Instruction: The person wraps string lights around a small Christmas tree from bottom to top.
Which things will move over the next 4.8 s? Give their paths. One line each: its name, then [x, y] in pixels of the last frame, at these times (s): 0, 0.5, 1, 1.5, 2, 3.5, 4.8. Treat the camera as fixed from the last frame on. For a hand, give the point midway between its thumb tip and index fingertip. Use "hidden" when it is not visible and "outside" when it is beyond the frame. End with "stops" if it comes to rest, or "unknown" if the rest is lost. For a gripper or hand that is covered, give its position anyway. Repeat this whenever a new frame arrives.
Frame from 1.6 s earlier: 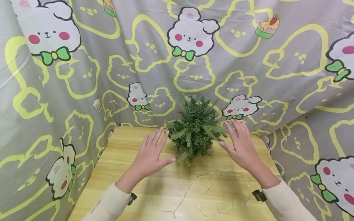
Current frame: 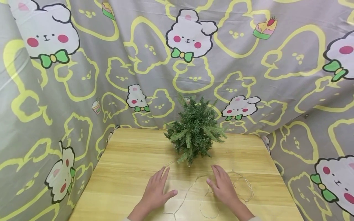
thin wire string lights: [204, 176] [204, 176] [204, 176] [205, 178] [204, 181] [205, 170] [199, 130]
left hand: [173, 180] [177, 188] [180, 198] [183, 206] [180, 208] [165, 189] [154, 143]
right hand: [210, 173] [192, 183] [184, 197] [188, 205] [192, 194] [231, 159] [231, 123]

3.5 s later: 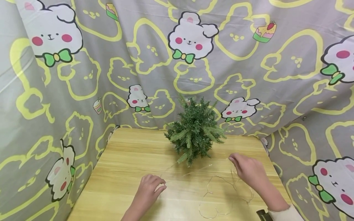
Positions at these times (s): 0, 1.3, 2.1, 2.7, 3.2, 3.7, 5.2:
thin wire string lights: [206, 168] [201, 129] [195, 95] [193, 88] [188, 82] [197, 89] [208, 99]
left hand: [165, 188] [155, 142] [159, 117] [163, 112] [161, 109] [167, 110] [175, 106]
right hand: [231, 159] [231, 123] [221, 86] [211, 67] [204, 60] [220, 73] [235, 92]

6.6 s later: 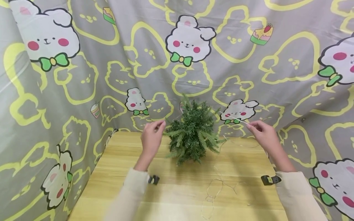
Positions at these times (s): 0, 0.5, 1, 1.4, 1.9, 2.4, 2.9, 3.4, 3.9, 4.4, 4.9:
thin wire string lights: [227, 116] [231, 125] [232, 135] [229, 135] [240, 136] [243, 144] [236, 154] [223, 161] [217, 164] [218, 165] [218, 167]
left hand: [166, 122] [217, 154] [237, 141] [230, 143] [237, 142] [240, 144] [236, 158] [225, 161] [214, 160] [203, 156] [202, 155]
right hand: [250, 126] [245, 140] [240, 143] [252, 149] [266, 148] [254, 150] [240, 157] [225, 164] [222, 171] [237, 178] [246, 183]

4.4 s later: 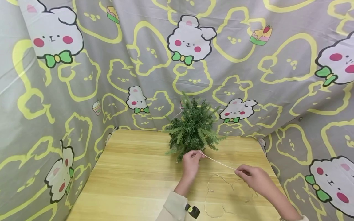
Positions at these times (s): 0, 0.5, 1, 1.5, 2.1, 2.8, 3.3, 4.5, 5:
thin wire string lights: [217, 161] [217, 164] [214, 163] [202, 159] [198, 147] [198, 140] [189, 128] [184, 132] [183, 126]
left hand: [203, 153] [201, 153] [210, 159] [199, 159] [172, 144] [158, 141] [159, 139] [170, 117] [156, 112]
right hand: [236, 174] [244, 179] [220, 167] [207, 162] [223, 155] [249, 141] [228, 102] [206, 97] [226, 104]

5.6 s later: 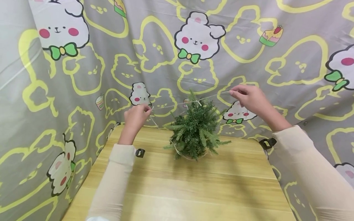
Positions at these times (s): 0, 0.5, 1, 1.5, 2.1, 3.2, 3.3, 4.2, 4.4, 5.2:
thin wire string lights: [188, 123] [191, 123] [194, 122] [197, 123] [199, 126] [200, 129] [199, 129] [200, 129] [200, 129] [202, 137]
left hand: [152, 110] [167, 98] [182, 98] [191, 102] [187, 107] [220, 151] [218, 152] [214, 152] [215, 154] [207, 143]
right hand: [230, 92] [243, 82] [255, 95] [268, 109] [257, 132] [219, 160] [217, 162] [210, 157] [209, 160] [216, 179]

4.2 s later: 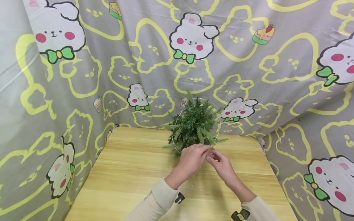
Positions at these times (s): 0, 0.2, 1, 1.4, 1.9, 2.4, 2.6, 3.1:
thin wire string lights: [196, 128] [196, 128] [199, 135] [199, 135] [194, 135] [191, 130] [192, 129] [192, 125]
left hand: [211, 150] [212, 152] [203, 141] [203, 143] [195, 139] [178, 130] [171, 127] [168, 124]
right hand: [207, 155] [206, 157] [213, 176] [221, 166] [197, 143] [202, 137] [212, 133] [223, 109]

